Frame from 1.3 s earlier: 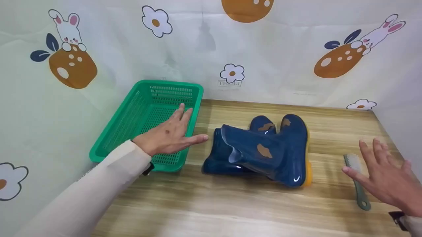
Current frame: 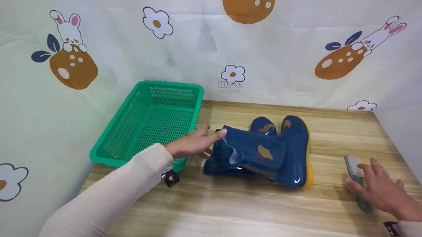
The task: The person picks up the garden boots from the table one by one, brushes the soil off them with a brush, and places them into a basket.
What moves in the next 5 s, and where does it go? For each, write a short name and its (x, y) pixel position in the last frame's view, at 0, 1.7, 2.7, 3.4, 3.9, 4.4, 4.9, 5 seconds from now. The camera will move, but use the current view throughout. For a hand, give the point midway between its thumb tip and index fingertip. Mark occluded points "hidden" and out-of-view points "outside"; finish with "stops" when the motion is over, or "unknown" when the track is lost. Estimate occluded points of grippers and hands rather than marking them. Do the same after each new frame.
gray-green scrub brush: (357, 179) (360, 181) (356, 164) (345, 153) (337, 151) (331, 149) (323, 146) (319, 146)
left hand: (215, 129) (227, 136) (228, 136) (228, 135) (228, 135) (229, 134) (232, 137) (231, 137)
right hand: (351, 174) (362, 195) (358, 174) (349, 164) (341, 159) (335, 154) (327, 151) (324, 151)

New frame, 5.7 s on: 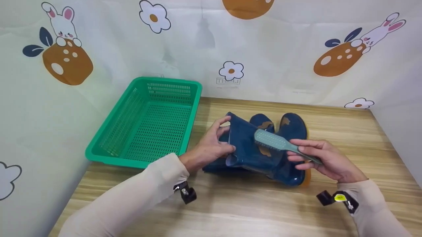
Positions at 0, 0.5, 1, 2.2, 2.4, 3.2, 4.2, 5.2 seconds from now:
gray-green scrub brush: (288, 146) (294, 154) (286, 149) (292, 152) (294, 147) (293, 143) (298, 150) (288, 154)

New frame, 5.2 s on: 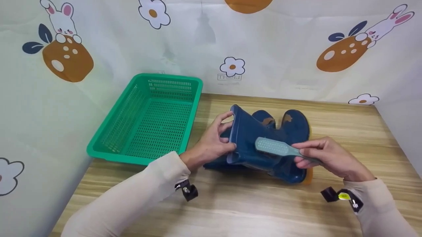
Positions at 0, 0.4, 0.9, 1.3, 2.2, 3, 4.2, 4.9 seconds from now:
gray-green scrub brush: (289, 151) (300, 147) (306, 149) (298, 153) (308, 145) (301, 144) (319, 144) (324, 155)
long brown mud patch: (267, 149) (268, 150) (269, 145) (269, 145) (270, 145) hidden (287, 149) (291, 156)
right hand: (296, 151) (304, 150) (309, 151) (303, 153) (312, 148) (306, 147) (323, 148) (332, 158)

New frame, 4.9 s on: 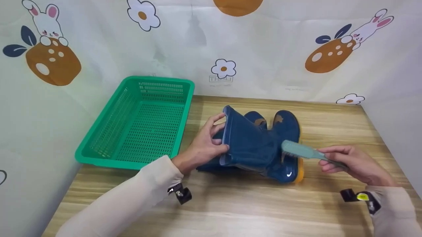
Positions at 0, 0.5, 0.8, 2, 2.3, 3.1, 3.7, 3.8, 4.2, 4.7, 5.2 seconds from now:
gray-green scrub brush: (315, 154) (329, 157) (317, 161) (309, 165) (282, 174) (312, 157) (314, 140) (315, 137) (300, 121) (296, 121) (298, 116)
long brown mud patch: (283, 156) (287, 158) (289, 164) (330, 175) stops
right hand: (322, 157) (334, 159) (323, 161) (315, 164) (289, 171) (317, 157) (316, 140) (318, 138) (304, 122) (298, 121) (299, 118)

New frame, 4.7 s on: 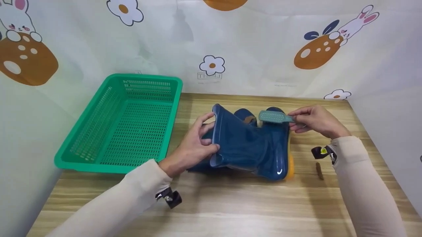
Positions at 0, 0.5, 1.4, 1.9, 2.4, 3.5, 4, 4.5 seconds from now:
blue rubber boot with yellow sole: (255, 144) (255, 143) (254, 141) (256, 142) (256, 142) (257, 143) (267, 142) (284, 146)
gray-green scrub brush: (286, 118) (287, 113) (285, 121) (287, 117) (291, 118) (287, 118) (295, 119) (307, 126)
left hand: (213, 131) (214, 131) (216, 115) (225, 125) (226, 124) (227, 125) (252, 122) (272, 129)
right hand: (288, 118) (289, 115) (287, 121) (288, 118) (293, 119) (289, 117) (297, 120) (309, 126)

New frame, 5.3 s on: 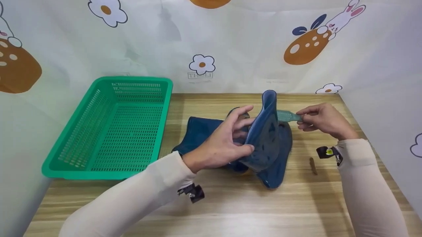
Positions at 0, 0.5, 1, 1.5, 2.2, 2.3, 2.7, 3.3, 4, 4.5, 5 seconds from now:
gray-green scrub brush: (294, 117) (294, 117) (293, 117) (293, 120) (297, 116) (296, 121) (303, 115) (303, 121) (306, 123) (312, 126) (325, 126)
left hand: (253, 129) (253, 129) (252, 129) (251, 129) (250, 129) (249, 129) (249, 129) (248, 128) (248, 129) (251, 124) (276, 117)
right hand: (297, 120) (296, 119) (296, 119) (297, 120) (302, 119) (302, 121) (306, 118) (311, 123) (310, 126) (317, 128) (329, 129)

